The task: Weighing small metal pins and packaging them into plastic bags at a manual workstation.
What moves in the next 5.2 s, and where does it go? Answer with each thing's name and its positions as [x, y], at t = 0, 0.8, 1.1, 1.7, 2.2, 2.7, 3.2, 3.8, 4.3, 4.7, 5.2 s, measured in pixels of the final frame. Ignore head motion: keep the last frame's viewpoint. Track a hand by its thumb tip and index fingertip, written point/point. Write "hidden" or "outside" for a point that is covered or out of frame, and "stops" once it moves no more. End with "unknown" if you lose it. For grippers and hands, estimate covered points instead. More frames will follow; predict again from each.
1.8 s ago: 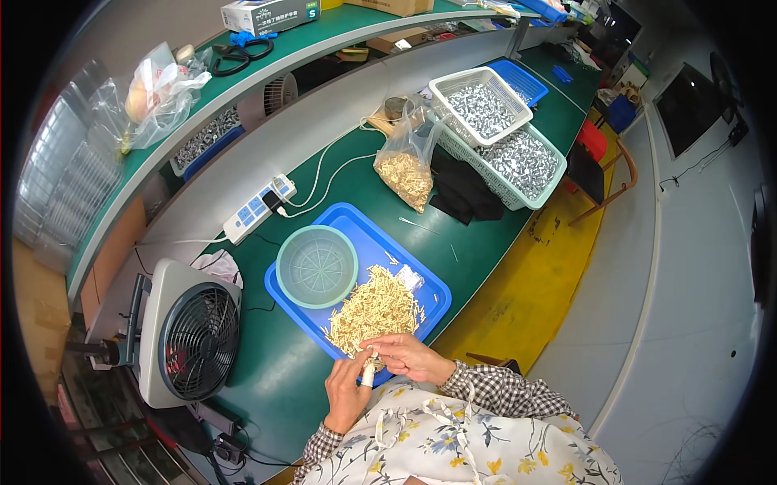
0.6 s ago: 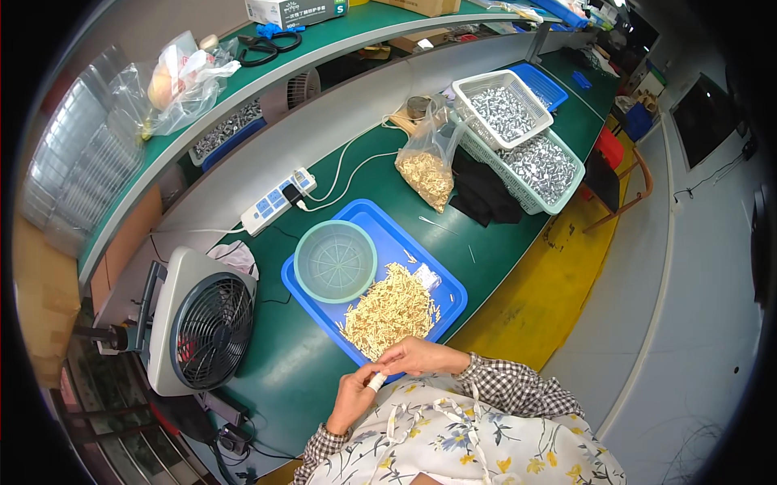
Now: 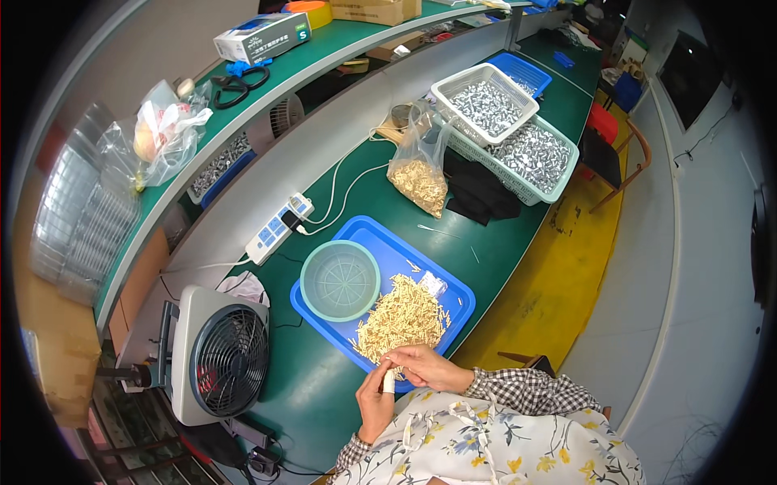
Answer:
left hand: [390, 377]/[387, 361] [404, 377]/[403, 367] [399, 374]/[398, 366] [382, 383]/[400, 381] [349, 363]/[367, 357] [358, 356]/[370, 349] [353, 363]/[369, 347] [366, 362]/[375, 346] [359, 362]/[376, 341] [369, 361]/[382, 340] [383, 364]/[394, 345]
right hand: [395, 355]/[383, 363] [392, 367]/[385, 379] [396, 375]/[388, 381] [387, 384]/[372, 376] [396, 367]/[387, 363] [407, 349]/[395, 349] [405, 344]/[394, 343] [401, 336]/[389, 334] [410, 328]/[390, 332] [408, 333]/[387, 336] [405, 335]/[385, 338]

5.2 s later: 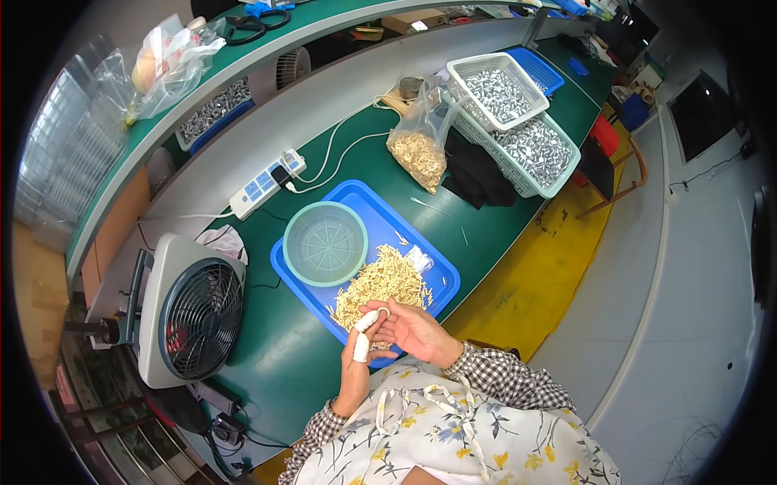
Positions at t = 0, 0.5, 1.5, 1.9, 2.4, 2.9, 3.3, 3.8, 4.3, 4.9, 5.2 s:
left hand: [365, 335]/[377, 316] [371, 341]/[383, 324] [371, 330]/[364, 308] [352, 325]/[341, 299] [348, 327]/[340, 298] [351, 323]/[364, 301] [360, 330]/[372, 304] [352, 292]/[364, 277] [390, 352]/[399, 355] [335, 337]/[339, 335] [356, 333]/[360, 329]
right hand: [390, 307]/[368, 308] [385, 315]/[369, 312] [363, 347]/[352, 322] [366, 328]/[354, 321] [358, 330]/[348, 326] [375, 317]/[367, 316] [370, 335]/[365, 336] [380, 321]/[367, 303] [455, 433]/[431, 431] [577, 484]/outside [587, 475]/[578, 481]

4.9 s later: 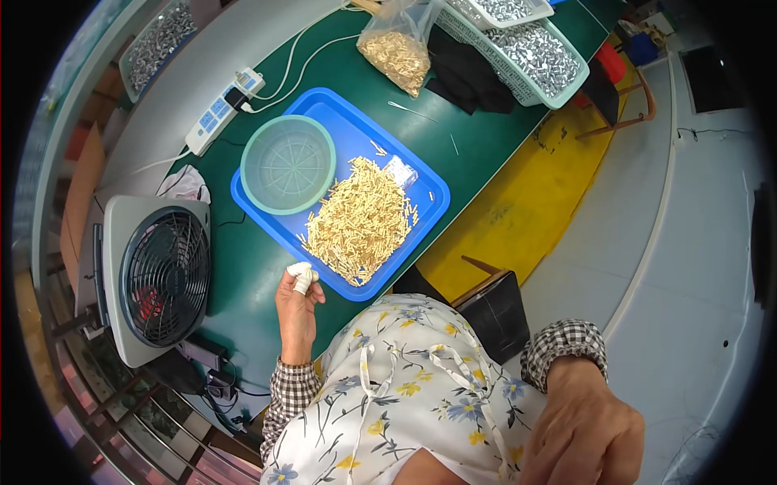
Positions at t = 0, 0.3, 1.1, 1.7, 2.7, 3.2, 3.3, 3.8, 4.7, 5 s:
left hand: [306, 271]/[311, 267] [330, 263]/[334, 258] [295, 285]/[306, 284] [144, 364]/[145, 360] [168, 284]/[168, 282] [129, 348]/[123, 346] [119, 388]/[112, 381] [327, 268]/[327, 257] [394, 246]/[388, 226] [387, 262]/[382, 241]
right hand: outside outside [402, 171]/[402, 170] [316, 221]/[317, 218] [316, 233]/[316, 226] [340, 245]/[339, 237] [346, 260]/[344, 253] [365, 292]/[354, 280] [415, 257]/[403, 230] [404, 274]/[383, 254]

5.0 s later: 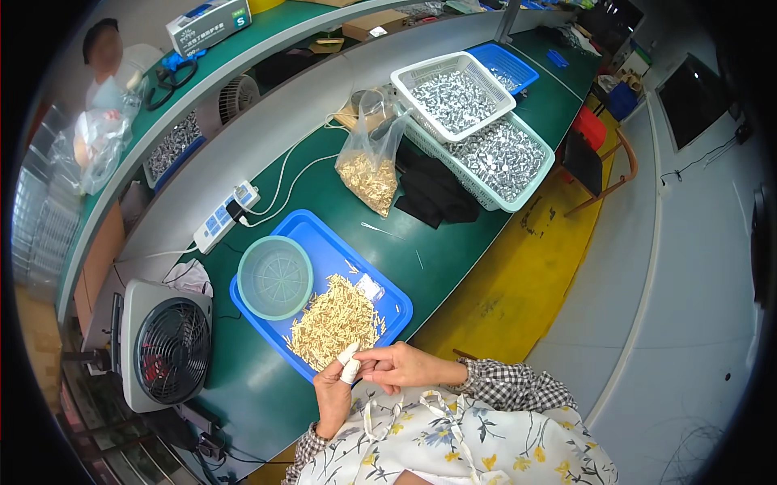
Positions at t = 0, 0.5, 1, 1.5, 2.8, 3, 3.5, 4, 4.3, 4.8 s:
black hair comb: [138, 337] [138, 337] [138, 337] [138, 337] [138, 337] [138, 337] [140, 328] [142, 318] [141, 329] hidden
left hand: [355, 365]/[352, 348] [377, 394]/[375, 380] [358, 389]/[368, 395] [379, 386]/[397, 387] [150, 430]/[150, 425] [144, 390]/[142, 384] [148, 335]/[142, 333] [146, 332]/[141, 328] [160, 324]/[151, 314] [159, 323]/[143, 308]
right hand: [365, 376]/[352, 359] [377, 411]/[371, 411] [359, 398]/[366, 407] [380, 412]/[404, 412] [279, 377]/[297, 389] [274, 386]/[289, 394] [279, 387]/[291, 395] [284, 385]/[294, 392] stops

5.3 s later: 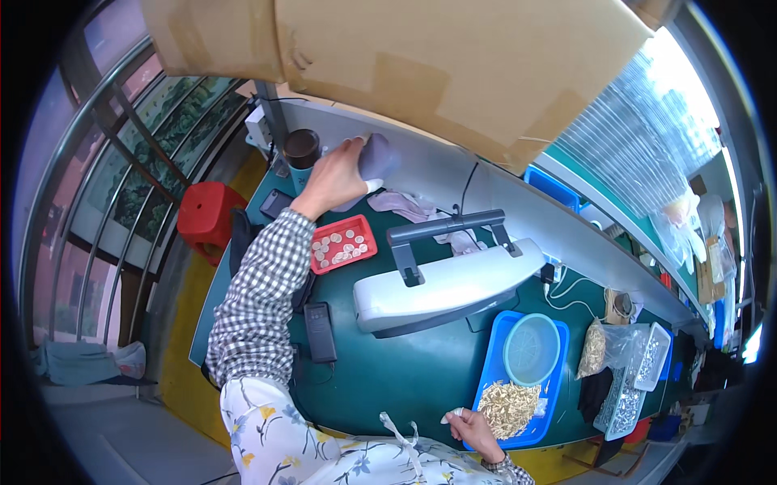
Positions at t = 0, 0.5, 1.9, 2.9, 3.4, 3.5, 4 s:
lavender glasses case: [369, 166] [378, 372] [484, 414] [422, 391] [431, 379] [423, 380] [355, 405]
pink-framed eyeglasses: hidden hidden [464, 408] [493, 418] [483, 420] [484, 420] [467, 412]
left hand: [376, 183]/[362, 144] [366, 382]/[349, 283] [473, 401]/[469, 380] [422, 386]/[406, 360] [427, 389]/[410, 362] [418, 402]/[405, 370] [349, 421]/[337, 381]
right hand: [449, 417]/[446, 427] [439, 428]/[434, 420] [486, 425]/[474, 406] [499, 422]/[492, 415] [492, 424]/[484, 418] [492, 422]/[483, 416] [477, 410]/[468, 405]

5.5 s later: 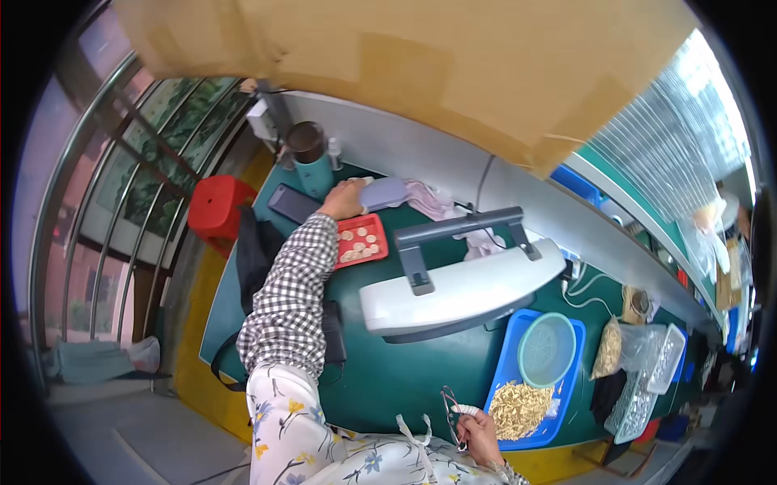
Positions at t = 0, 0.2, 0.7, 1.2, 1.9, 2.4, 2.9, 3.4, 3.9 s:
pink-framed eyeglasses: [453, 418] [445, 418] [507, 421] [568, 440] [562, 433] [553, 432] [574, 444] outside hidden
left hand: [358, 210]/[362, 183] [348, 208]/[351, 185] [249, 249]/[253, 225] [542, 447]/[552, 443] [541, 439]/[548, 437] [537, 441]/[541, 438] [553, 447]/[551, 443] outside unknown
right hand: [461, 421]/[453, 413] [455, 421]/[447, 412] [509, 423]/[502, 420] [568, 442]/[561, 439] [574, 457]/[570, 452] [559, 438]/[564, 429] [586, 456]/[590, 448] outside unknown

